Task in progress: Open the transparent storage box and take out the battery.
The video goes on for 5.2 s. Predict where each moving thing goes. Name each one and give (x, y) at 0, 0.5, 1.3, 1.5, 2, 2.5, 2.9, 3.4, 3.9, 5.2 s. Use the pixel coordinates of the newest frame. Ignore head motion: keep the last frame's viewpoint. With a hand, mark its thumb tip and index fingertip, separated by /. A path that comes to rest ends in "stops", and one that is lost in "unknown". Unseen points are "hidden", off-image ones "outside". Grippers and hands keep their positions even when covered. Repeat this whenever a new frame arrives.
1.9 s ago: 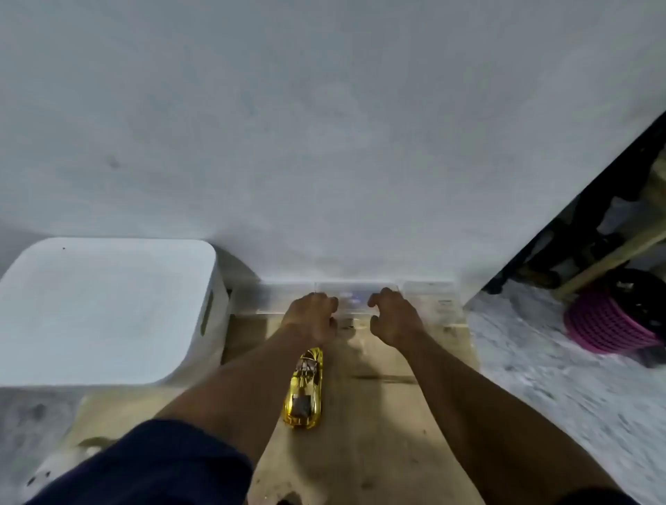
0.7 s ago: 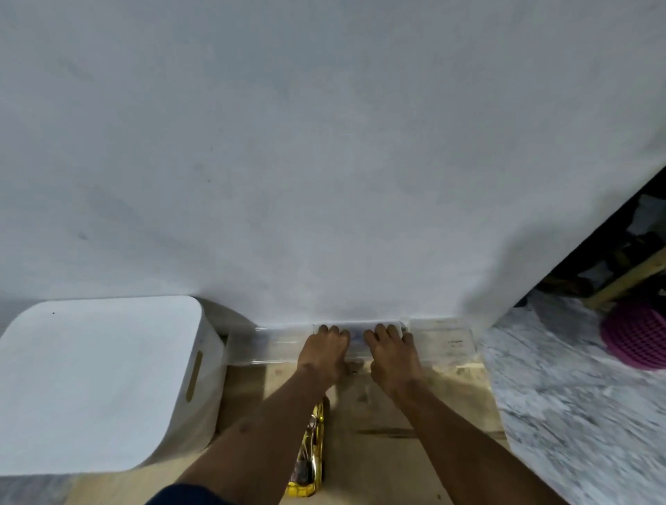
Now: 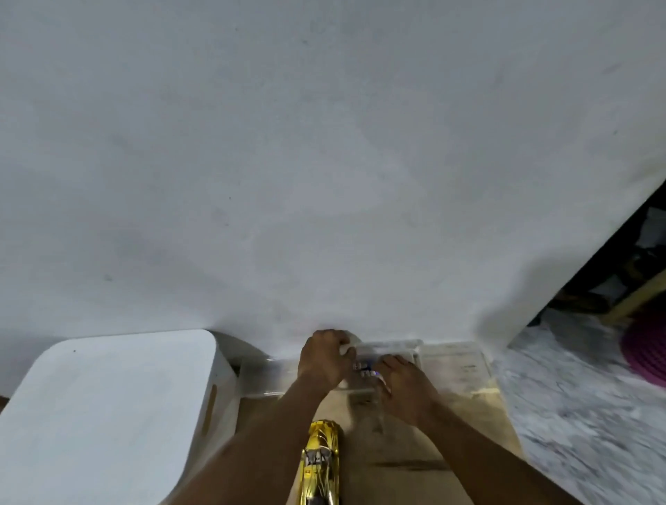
transparent lidded storage box: (268, 377) (268, 377) (268, 377) (268, 377) (268, 377) (268, 377) (268, 377) (268, 377) (268, 377) (285, 379)
blue and white battery: (366, 371) hidden hidden hidden hidden (398, 377) (391, 386) (388, 384) (380, 443) hidden
blue and white battery: hidden hidden hidden hidden hidden (402, 375) (394, 383) (392, 382) (384, 439) hidden
left hand: (354, 344)/(351, 339) (354, 344)/(351, 344) (352, 344)/(349, 343) (350, 344)/(348, 344) (350, 346)/(348, 343) (353, 379)/(351, 370) (344, 390)/(351, 370) (339, 394)/(351, 367) (331, 390)/(331, 379) (280, 404)/(281, 366)
right hand: (383, 393)/(375, 374) (371, 405)/(371, 393) (341, 375)/(344, 376) (339, 375)/(341, 378) (329, 387)/(344, 379) (388, 388)/(398, 376) (395, 392)/(394, 384) (395, 392)/(394, 379) (369, 446)/(387, 441) (298, 396)/(296, 379)

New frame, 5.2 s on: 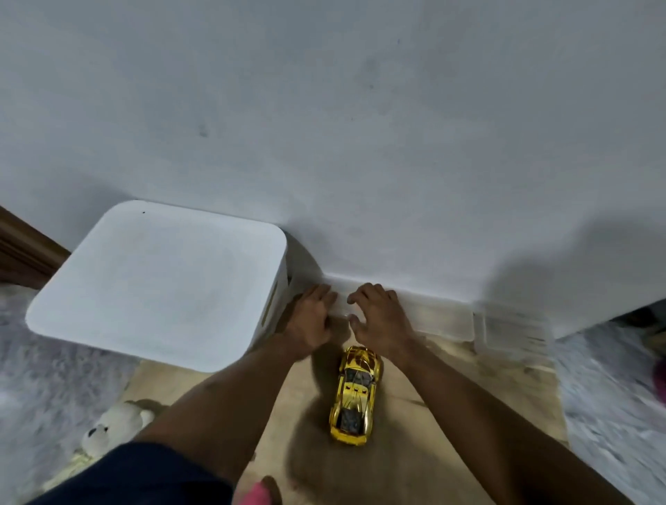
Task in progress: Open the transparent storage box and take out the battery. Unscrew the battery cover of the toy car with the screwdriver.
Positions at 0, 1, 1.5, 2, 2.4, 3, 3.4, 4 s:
gold toy car: (356, 396) (356, 396) (356, 396) (356, 396) (356, 396) (358, 395) (357, 403) (355, 434)
transparent lidded storage box: (339, 299) (335, 292) (343, 284) (339, 279) (339, 295) (275, 378) stops
clear-handled screwdriver: hidden hidden hidden (328, 297) (344, 317) (393, 369) (395, 384) (415, 401)
left hand: (329, 321)/(335, 287) (321, 281)/(329, 269) (323, 273)/(330, 260) (324, 266)/(328, 255) (316, 284)/(328, 271) (352, 383)/(354, 357) (363, 439)/(368, 393) (364, 439)/(361, 408)
right hand: (350, 318)/(349, 303) (349, 324)/(354, 291) (335, 302)/(328, 293) (341, 301)/(333, 291) (360, 331)/(350, 312) (396, 390)/(405, 394) (398, 406)/(405, 406) (418, 426)/(423, 424)

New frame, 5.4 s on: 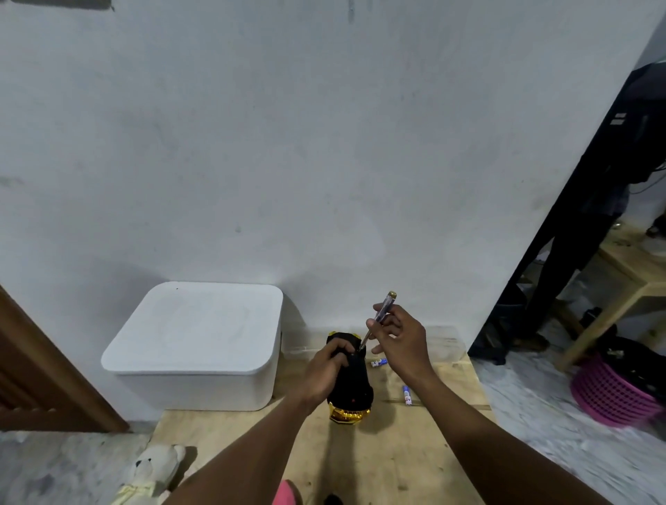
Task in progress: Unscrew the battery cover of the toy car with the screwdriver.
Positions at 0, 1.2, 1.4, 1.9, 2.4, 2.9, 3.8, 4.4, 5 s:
gold toy car: (350, 379) (342, 369) (341, 367) (338, 356) stops
clear-handled screwdriver: (379, 317) (366, 315) (361, 315) (358, 306) stops
black battery cover: (351, 373) (342, 362) (342, 361) (339, 351) stops
left hand: (344, 361)/(356, 355) (344, 345)/(343, 344) (342, 343)/(341, 343) (337, 336)/(336, 333) stops
right hand: (371, 322)/(374, 309) (358, 320)/(360, 313) (352, 321)/(354, 311) (348, 308)/(352, 300) (351, 310)/(355, 300) (350, 312)/(354, 304) (348, 316)/(351, 306) (345, 313)/(349, 303) (351, 311)/(367, 279)

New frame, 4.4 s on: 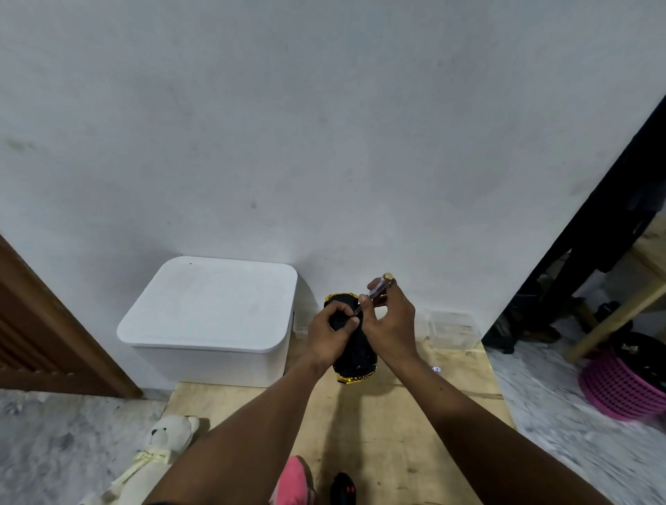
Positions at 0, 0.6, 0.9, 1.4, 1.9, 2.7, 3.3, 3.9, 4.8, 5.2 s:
clear-handled screwdriver: (375, 293) (377, 293) (370, 297) (367, 300) (360, 299) (362, 291) stops
black battery cover: (354, 336) (352, 335) (349, 340) (348, 346) (342, 343) (346, 341) (344, 338) (347, 341) (343, 340) (341, 340)
left hand: (356, 319)/(352, 317) (355, 318)/(350, 315) (356, 328)/(349, 314) (352, 335)/(346, 322) (346, 331)/(340, 318) (341, 335)/(342, 315) (338, 333)/(341, 311) (340, 335)/(342, 314) (337, 335)/(340, 313) (335, 334)/(337, 313)
right hand: (364, 296)/(370, 286) (371, 294)/(390, 262) (364, 294)/(374, 272) (367, 295)/(368, 271) (362, 296)/(363, 271) (358, 291)/(364, 265) (361, 287)/(364, 264) (360, 288)/(365, 262) (362, 289)/(364, 257) (366, 288)/(367, 255)

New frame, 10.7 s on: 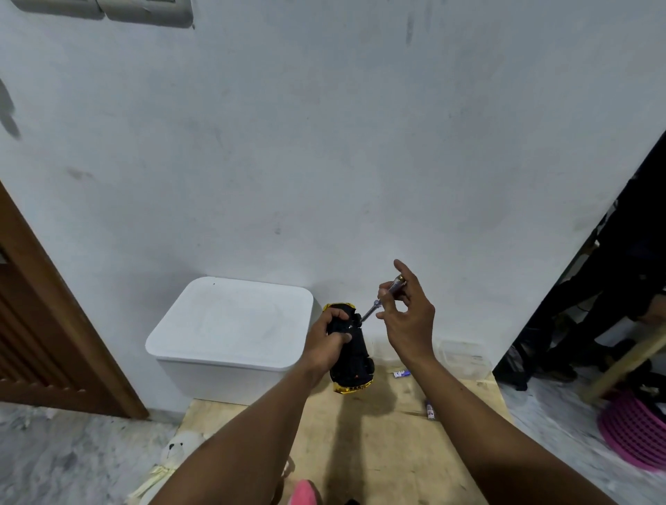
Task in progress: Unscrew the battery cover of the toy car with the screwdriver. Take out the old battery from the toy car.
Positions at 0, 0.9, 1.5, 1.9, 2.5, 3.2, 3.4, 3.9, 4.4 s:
gold toy car: (350, 350) (356, 362) (360, 371) (350, 396) (347, 433) (352, 418) (353, 405) (343, 405) (338, 423)
clear-handled screwdriver: (384, 298) (371, 334) (369, 339) (396, 379) (387, 441) (394, 440) stops
black battery cover: (351, 347) (355, 357) (359, 365) (351, 391) (347, 429) (350, 408) (351, 397) (380, 402) (385, 472)
left hand: (346, 340)/(349, 320) (349, 349)/(358, 326) (349, 355)/(361, 332) (342, 379)/(352, 356) (341, 419)/(350, 394) (340, 380)/(356, 376) (339, 367)/(359, 365) (330, 382)/(345, 367) (325, 402)/(337, 383)
right hand: (385, 289)/(396, 262) (360, 337)/(372, 347) (362, 341)/(370, 346) (389, 380)/(391, 386) (384, 453)/(384, 441) (356, 395)/(351, 382) (352, 383)/(349, 373) (383, 392)/(381, 391) (382, 454)/(382, 453)

